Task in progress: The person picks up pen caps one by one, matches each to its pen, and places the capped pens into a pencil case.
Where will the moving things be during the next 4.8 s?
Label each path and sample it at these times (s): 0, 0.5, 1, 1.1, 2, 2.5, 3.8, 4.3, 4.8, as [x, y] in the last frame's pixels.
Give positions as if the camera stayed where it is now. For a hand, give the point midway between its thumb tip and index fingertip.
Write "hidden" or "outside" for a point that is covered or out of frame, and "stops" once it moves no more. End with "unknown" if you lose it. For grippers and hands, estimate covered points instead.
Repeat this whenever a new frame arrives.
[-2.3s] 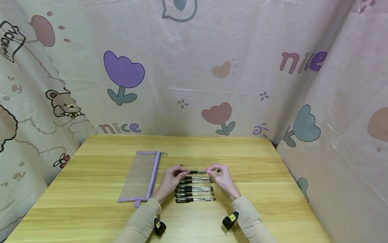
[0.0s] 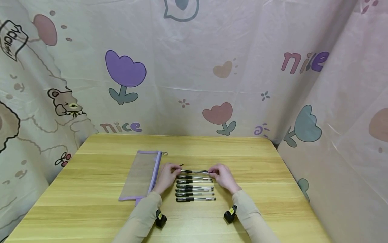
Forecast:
black gel pen: [206, 171] [208, 170] [211, 170] [211, 171] [210, 167] [211, 168] [210, 164] [210, 165] [207, 162]
left hand: [176, 172] [176, 172] [175, 171] [174, 170] [173, 168] [172, 167] [174, 165] [172, 164] [175, 163]
right hand: [205, 176] [205, 175] [208, 173] [210, 172] [212, 170] [212, 170] [211, 168] [211, 168] [207, 166]

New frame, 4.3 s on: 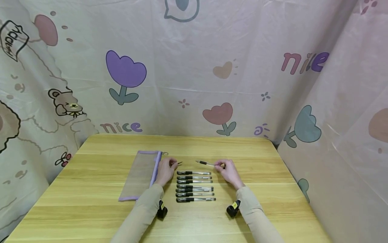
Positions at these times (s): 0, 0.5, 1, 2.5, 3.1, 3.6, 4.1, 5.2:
black gel pen: [210, 165] [207, 163] [204, 163] [201, 165] [199, 166] stops
clear pen cap with black clip: [179, 163] [182, 163] [185, 164] [187, 165] stops
left hand: [172, 164] [175, 164] [178, 165] [182, 167] [182, 168] [182, 169] stops
right hand: [211, 168] [207, 166] [206, 166] [204, 167] [202, 167] stops

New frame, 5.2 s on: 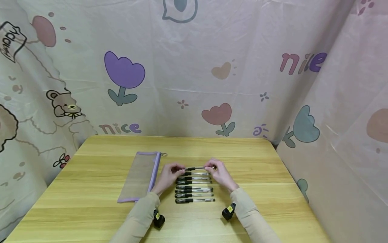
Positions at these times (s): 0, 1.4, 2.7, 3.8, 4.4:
left hand: [181, 172] [175, 169] [159, 172] [146, 196] [146, 197]
right hand: [200, 170] [204, 170] [204, 171] [204, 179] [203, 185]

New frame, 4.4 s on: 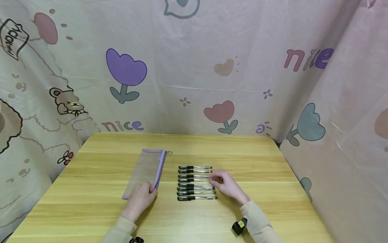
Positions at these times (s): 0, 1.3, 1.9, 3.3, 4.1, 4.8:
black gel pen: [197, 198] [197, 198] [197, 198] [195, 178] [192, 168] [187, 168]
right hand: [205, 183] [201, 200] [202, 202] [197, 185] [189, 178] [182, 176]

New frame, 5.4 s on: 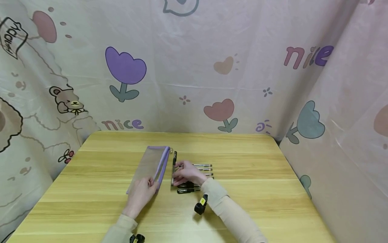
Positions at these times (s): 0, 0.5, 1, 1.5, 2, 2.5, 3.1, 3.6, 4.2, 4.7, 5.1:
black gel pen: [173, 169] [162, 171] [157, 170] [149, 169] stops
right hand: [168, 174] [157, 175] [150, 176] [156, 175] [176, 186] [198, 193] stops

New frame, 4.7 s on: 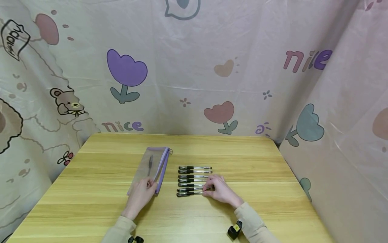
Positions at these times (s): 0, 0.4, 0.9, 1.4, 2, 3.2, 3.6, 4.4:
black gel pen: [196, 193] [195, 192] [194, 187] [194, 182] [195, 177] [192, 167] [187, 169] [166, 168]
right hand: [199, 197] [198, 196] [198, 191] [197, 187] [195, 183] [186, 172] [181, 173] [158, 174]

